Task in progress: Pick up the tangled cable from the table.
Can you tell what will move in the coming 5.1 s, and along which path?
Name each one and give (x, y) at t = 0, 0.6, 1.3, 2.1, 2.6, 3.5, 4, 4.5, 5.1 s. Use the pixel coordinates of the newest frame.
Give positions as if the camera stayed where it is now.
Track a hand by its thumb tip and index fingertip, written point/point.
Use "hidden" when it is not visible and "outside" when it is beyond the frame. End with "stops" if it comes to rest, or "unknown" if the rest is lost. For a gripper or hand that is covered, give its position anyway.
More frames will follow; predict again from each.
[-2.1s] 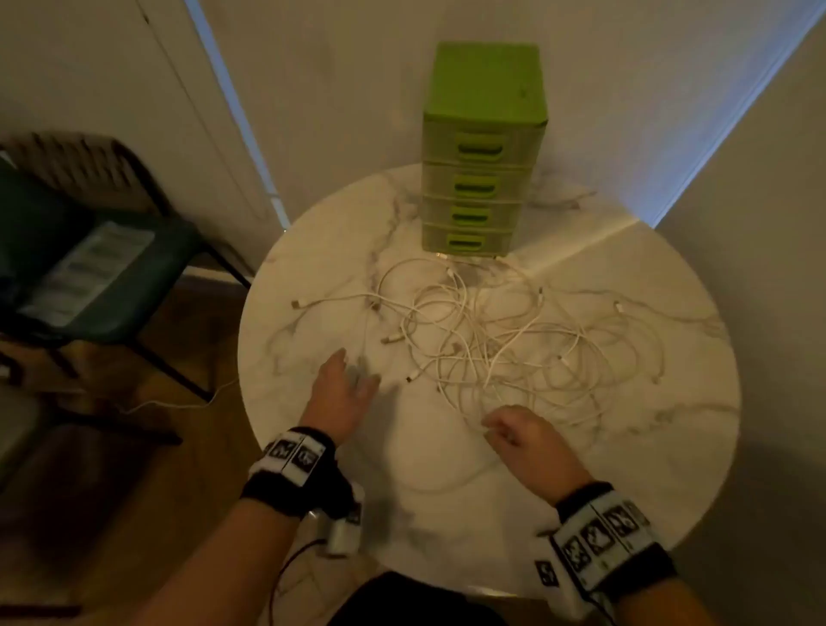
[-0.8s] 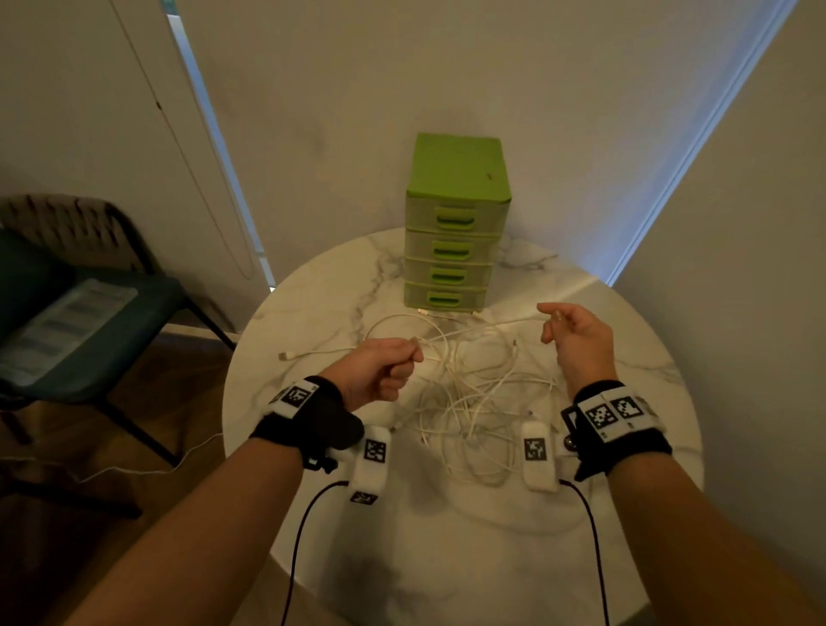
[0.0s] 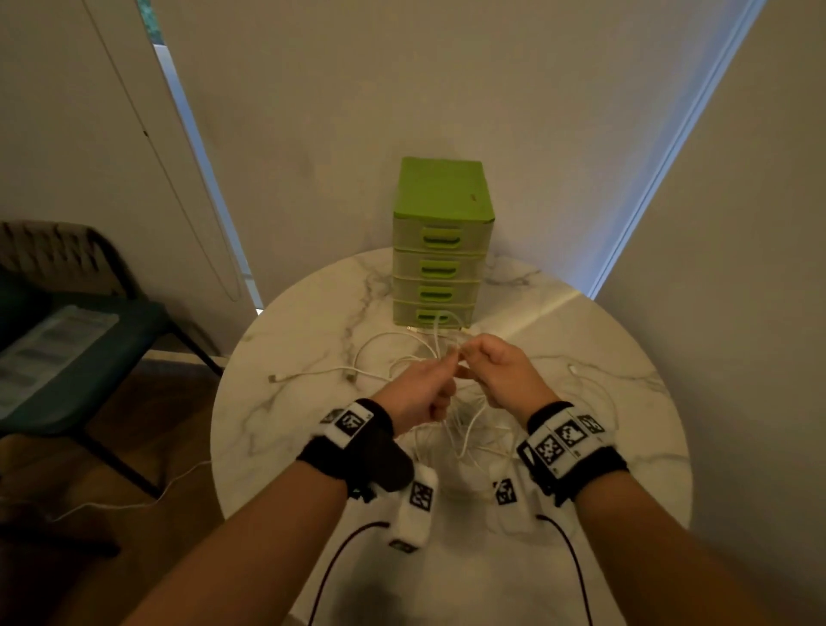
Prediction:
tangled white USB cables: (454, 387) (466, 395) (480, 408) (470, 415) (450, 424) (475, 454) (505, 445) (516, 456) (474, 437)
left hand: (455, 349)/(469, 373) (423, 336)/(426, 348) (479, 355)/(479, 359) (417, 315)/(418, 341) (448, 431)/(443, 456) (450, 481)/(452, 495) (503, 482)/(513, 485) (506, 405)/(510, 428) (442, 435)/(438, 457)
right hand: (468, 343)/(463, 360) (520, 379)/(515, 397) (511, 383)/(508, 395) (531, 438)/(519, 437) (425, 471)/(431, 486) (464, 621)/(472, 589) (475, 536)/(505, 442) (490, 552)/(481, 574) (500, 515)/(483, 502)

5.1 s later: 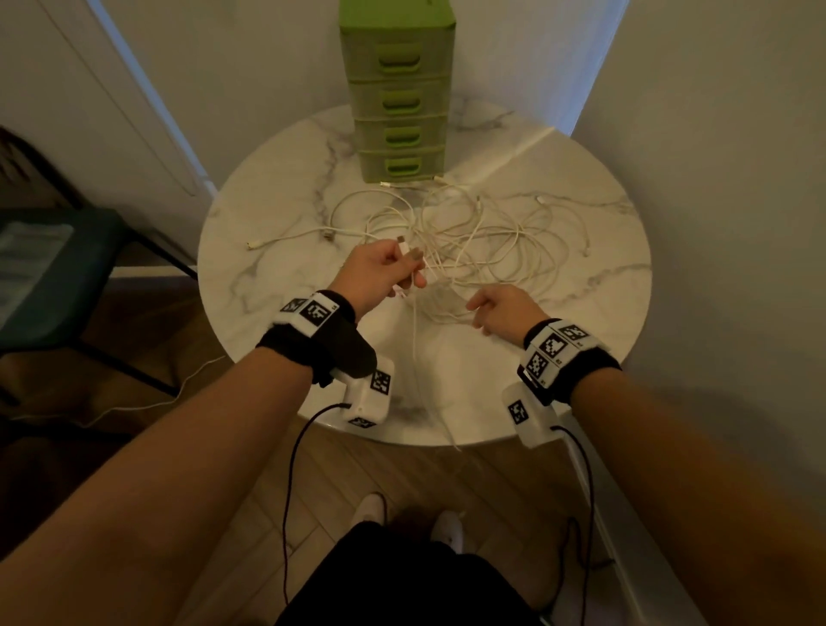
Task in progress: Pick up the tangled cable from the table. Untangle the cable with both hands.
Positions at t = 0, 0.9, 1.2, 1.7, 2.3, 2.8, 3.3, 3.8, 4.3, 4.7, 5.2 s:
tangled white USB cables: (452, 252) (408, 215) (405, 211) (396, 251) (410, 195) (435, 218) (439, 229) (443, 227) (440, 194) (439, 197) (443, 189)
left hand: (420, 247)/(418, 267) (298, 251)/(310, 262) (306, 245)/(317, 258) (336, 234)/(342, 247) (394, 142)/(412, 136) (365, 102)/(387, 121) (438, 174)/(425, 197) (336, 129)/(323, 130) (447, 164)/(440, 174) (407, 101)/(417, 96) (441, 172)/(441, 178)
right hand: (481, 320)/(466, 312) (330, 228)/(313, 210) (354, 228)/(347, 227) (386, 183)/(379, 171) (408, 167)/(407, 164) (444, 201)/(440, 213) (439, 168)/(442, 162) (482, 194)/(472, 199) (447, 107)/(439, 103) (460, 189)/(455, 201) (442, 129)/(435, 136)

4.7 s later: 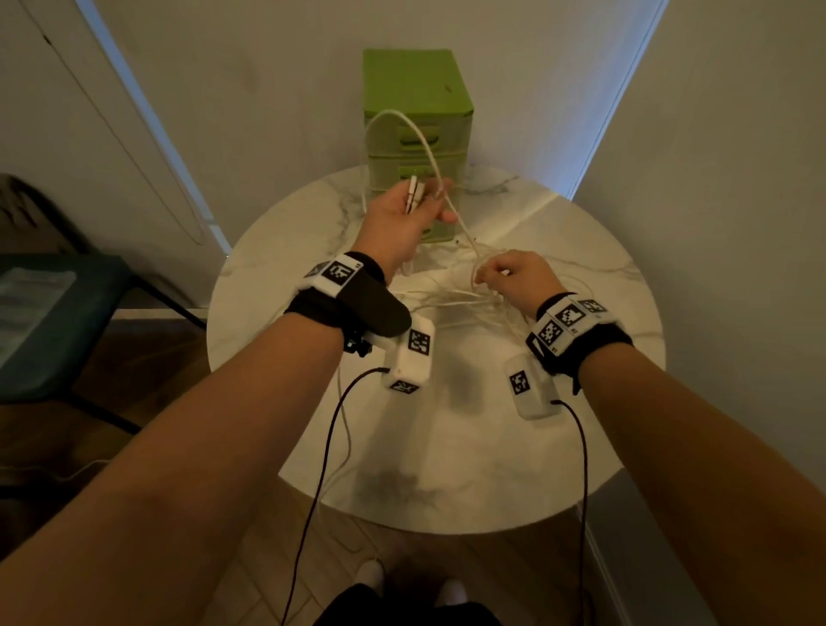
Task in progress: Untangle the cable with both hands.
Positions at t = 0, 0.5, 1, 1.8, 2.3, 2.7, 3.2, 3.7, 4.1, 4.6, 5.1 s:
tangled white USB cables: (462, 278) (466, 270) (456, 283) (447, 271) (444, 303) (451, 291) (447, 322) (476, 374) (472, 394) (436, 423) (414, 422)
left hand: (436, 193)/(444, 186) (464, 254)/(465, 260) (434, 167)/(436, 176) (430, 199)/(435, 195) (435, 178)/(433, 189) (450, 237)/(447, 239) (435, 248)/(442, 271) (500, 394)/(494, 410) (419, 310)/(418, 350) (346, 334)/(344, 395) (332, 366)/(335, 402)
right hand: (481, 267)/(475, 277) (467, 215)/(459, 220) (476, 324)/(474, 323) (439, 277)/(435, 290) (441, 266)/(438, 279) (464, 187)/(453, 201) (484, 263)/(477, 260) (511, 298)/(490, 361) (451, 491)/(478, 518) (349, 595)/(343, 592) (370, 503)/(357, 477)

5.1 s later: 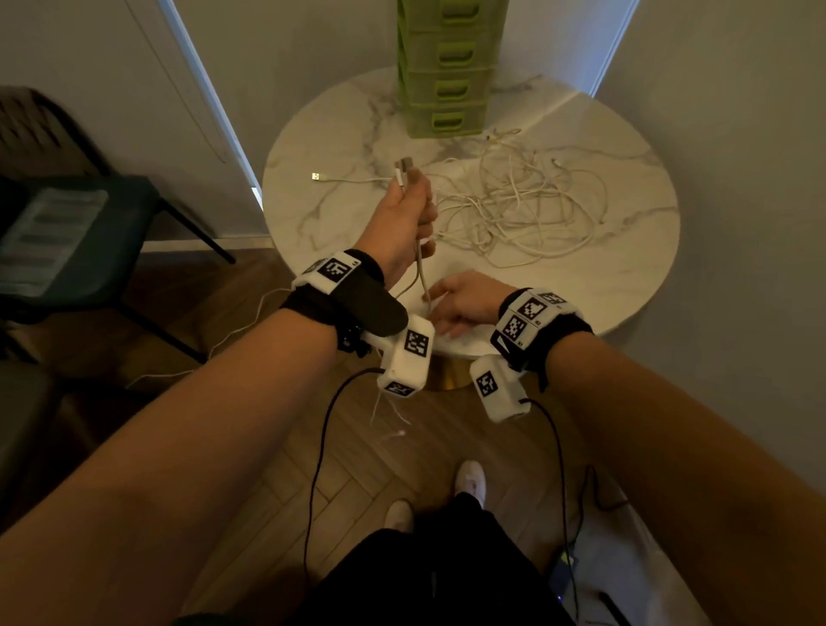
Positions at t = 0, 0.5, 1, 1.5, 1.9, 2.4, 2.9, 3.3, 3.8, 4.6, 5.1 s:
tangled white USB cables: (490, 213) (508, 184) (497, 166) (482, 152) (474, 152) (485, 158) stops
left hand: (421, 170)/(426, 198) (458, 160)/(451, 183) (494, 134)/(492, 153) (420, 73)/(436, 84) (402, 56)/(423, 78) (321, 10)/(347, 30) (482, 106)/(481, 123) (496, 115)/(490, 104) (472, 94)/(472, 94) (454, 85)/(457, 91) (451, 80)/(452, 90)
right hand: (437, 320)/(423, 305) (465, 254)/(462, 257) (510, 160)/(498, 146) (506, 139)/(504, 147) (488, 145)/(491, 160) (533, 176)/(535, 195) (483, 138)/(484, 152) (485, 142)/(477, 152) (509, 139)/(501, 151) (494, 142)/(486, 157) (504, 147)/(497, 160)

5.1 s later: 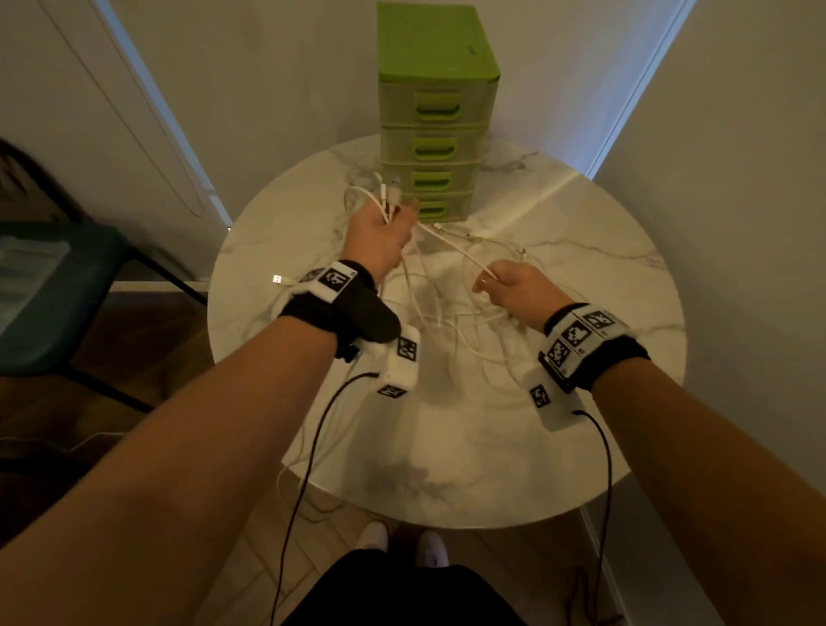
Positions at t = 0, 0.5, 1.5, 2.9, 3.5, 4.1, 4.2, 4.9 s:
tangled white USB cables: (452, 284) (453, 296) (462, 333) (476, 473) (521, 433) (536, 393) (517, 380) (399, 316)
left hand: (415, 203)/(415, 217) (393, 192)/(399, 201) (378, 183)/(395, 212) (522, 488)/(518, 489) (552, 411)/(567, 446) (548, 389)/(572, 397) (521, 356)/(547, 380) (344, 270)/(362, 283)
right hand: (478, 275)/(470, 288) (511, 286)/(501, 296) (516, 272)/(488, 263) (451, 510)/(442, 475) (503, 478)/(486, 433) (522, 435)/(508, 450) (511, 422)/(488, 432) (415, 328)/(405, 316)

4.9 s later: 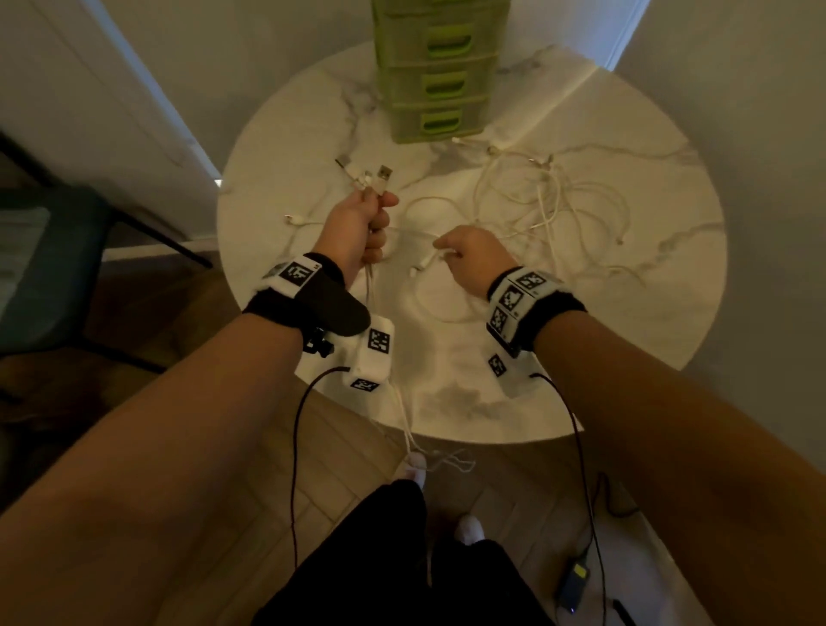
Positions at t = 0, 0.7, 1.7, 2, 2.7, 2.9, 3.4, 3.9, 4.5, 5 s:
tangled white USB cables: (432, 239) (376, 178) (454, 140) (497, 170) (507, 161) (520, 184) (515, 168) (510, 189) (517, 198) (536, 193)
left hand: (371, 190)/(393, 202) (358, 169)/(374, 175) (396, 57)/(414, 61) (394, 22)/(417, 36) (399, 57)/(403, 82) (323, 25)/(342, 49) (549, 101)/(531, 133) (452, 53)/(474, 54) (433, 83)/(436, 114) (534, 138)/(532, 166)
right hand: (449, 250)/(435, 241) (395, 156)/(394, 172) (475, 129)/(475, 156) (538, 145)/(533, 168) (583, 134)/(577, 149) (599, 146)/(600, 162) (505, 133)/(511, 160) (530, 171)/(533, 192) (572, 163)/(566, 183) (577, 129)/(562, 151)

